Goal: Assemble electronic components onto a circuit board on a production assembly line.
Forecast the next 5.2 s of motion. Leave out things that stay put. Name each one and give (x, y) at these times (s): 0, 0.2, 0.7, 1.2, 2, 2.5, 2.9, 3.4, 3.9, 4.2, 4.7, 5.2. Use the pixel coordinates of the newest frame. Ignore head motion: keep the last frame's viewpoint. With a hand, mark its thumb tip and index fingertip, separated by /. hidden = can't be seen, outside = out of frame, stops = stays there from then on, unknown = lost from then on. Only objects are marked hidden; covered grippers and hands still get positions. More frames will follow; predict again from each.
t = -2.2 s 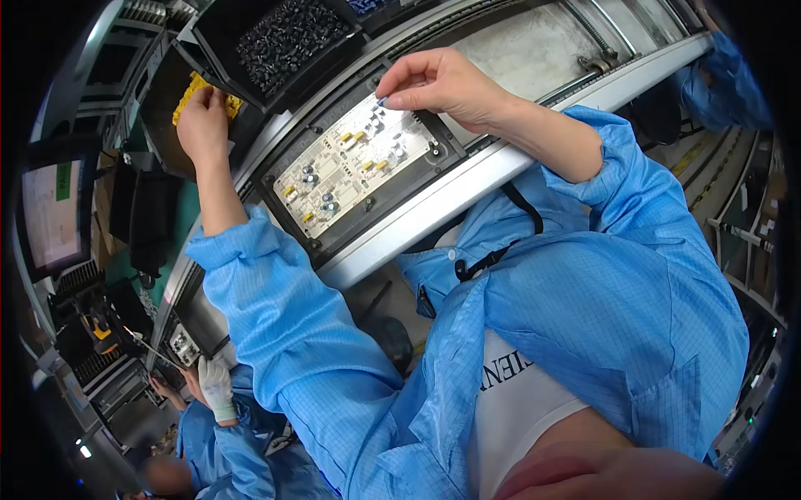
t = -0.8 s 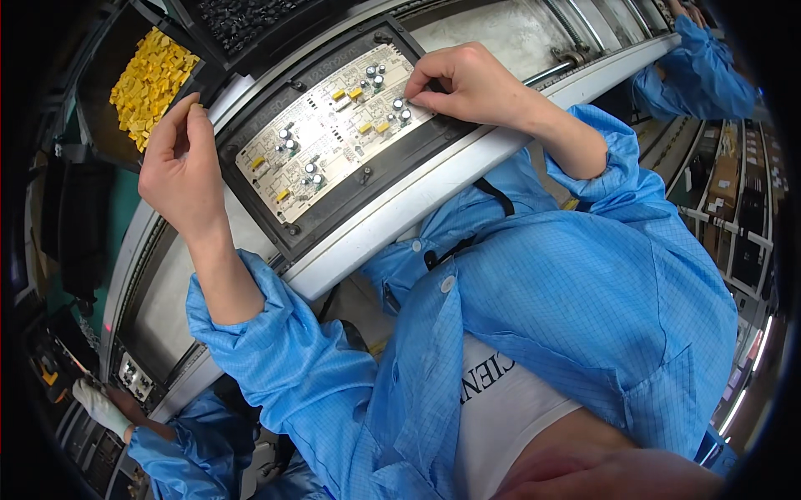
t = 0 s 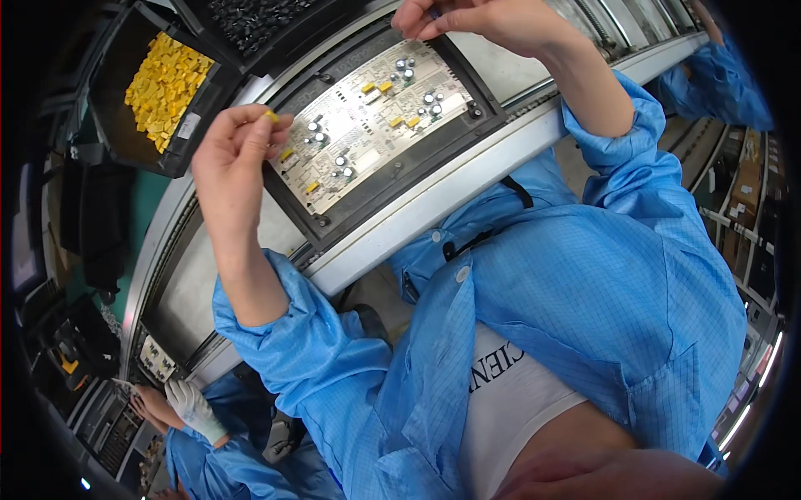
yellow box capacitor: (272, 116) (287, 131) (299, 147) (302, 149) stops
yellow box capacitor: hidden hidden hidden hidden hidden hidden hidden hidden (152, 135) (166, 139) (205, 119) (220, 132)
small blue disc capacitor: hidden hidden hidden hidden (367, 62) (357, 87) (331, 114) hidden hidden hidden hidden hidden
small blue disc capacitor: hidden hidden hidden hidden hidden hidden hidden hidden hidden hidden (354, 110) (345, 136)
left hand: (265, 118)/(269, 111) (279, 134)/(277, 127) (293, 155)/(288, 146) (294, 156)/(293, 150) (164, 113)/(160, 103) (160, 113)/(154, 111) (168, 108)/(163, 103) (165, 106)/(158, 110) (141, 139)/(153, 139) (149, 139)/(164, 146) (190, 117)/(198, 108) (207, 138)/(214, 118)
right hand: (431, 30)/(410, 28) (415, 15)/(399, 18) (404, 12)/(414, 37) (397, 24)/(405, 43) (375, 54)/(362, 60) (364, 83)/(357, 84) (337, 109)/(330, 103) (338, 115)/(334, 107) outside outside (359, 106)/(336, 108) (352, 137)/(341, 127)

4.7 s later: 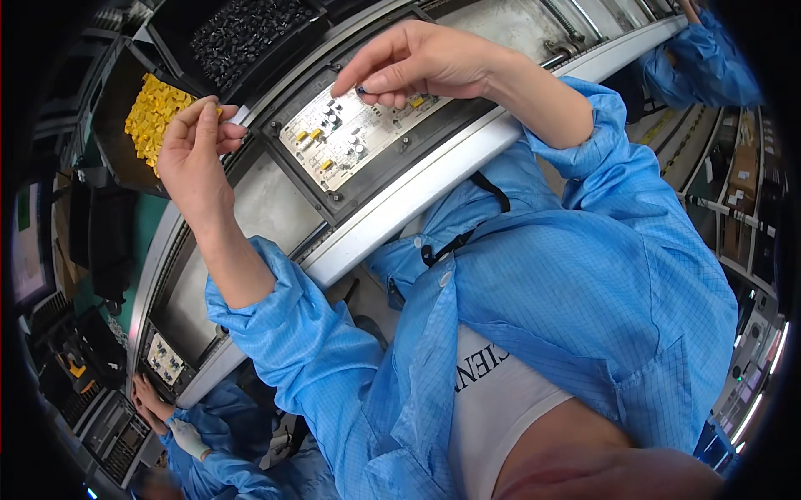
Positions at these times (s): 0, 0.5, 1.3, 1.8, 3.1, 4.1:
yellow box capacitor: (219, 112) (232, 127) (267, 128) (321, 139) (339, 158) (294, 205)
small blue disc capacitor: (360, 90) (351, 118) hidden hidden hidden hidden
circuit board on black carrier: (369, 117) (369, 117) (369, 117) (369, 117) (388, 100) (321, 147)
left hand: (209, 104)/(215, 98) (225, 124)/(230, 107) (261, 129)/(265, 112) (312, 143)/(315, 125) (331, 150)/(335, 138) (247, 49)/(247, 43)
right hand: (365, 85)/(344, 91) (358, 117)/(348, 110) (373, 124)/(367, 120) (375, 125)/(376, 119) (451, 26)/(444, 20) (391, 74)/(391, 55)

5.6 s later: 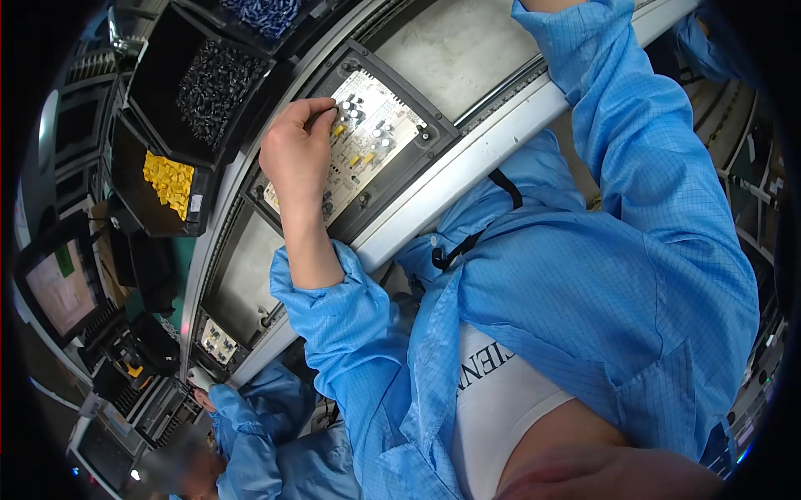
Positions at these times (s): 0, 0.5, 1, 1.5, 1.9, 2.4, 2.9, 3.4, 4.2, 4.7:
small black component: hidden hidden hidden hidden (297, 131) (293, 140) (291, 139) (360, 137) (376, 124) hidden
left hand: (329, 114)/(326, 105) (329, 112)/(329, 107) (277, 126)/(271, 105) (289, 128)/(288, 116) (286, 133)/(288, 121) (281, 138)/(286, 126) (274, 144)/(285, 130) (345, 142)/(352, 128) (369, 131)/(372, 111) (279, 111)/(276, 98)
right hand: outside outside outside (399, 67)/(402, 60) (401, 65)/(407, 56) (394, 65)/(403, 53) (390, 60)/(403, 49) outside outside outside

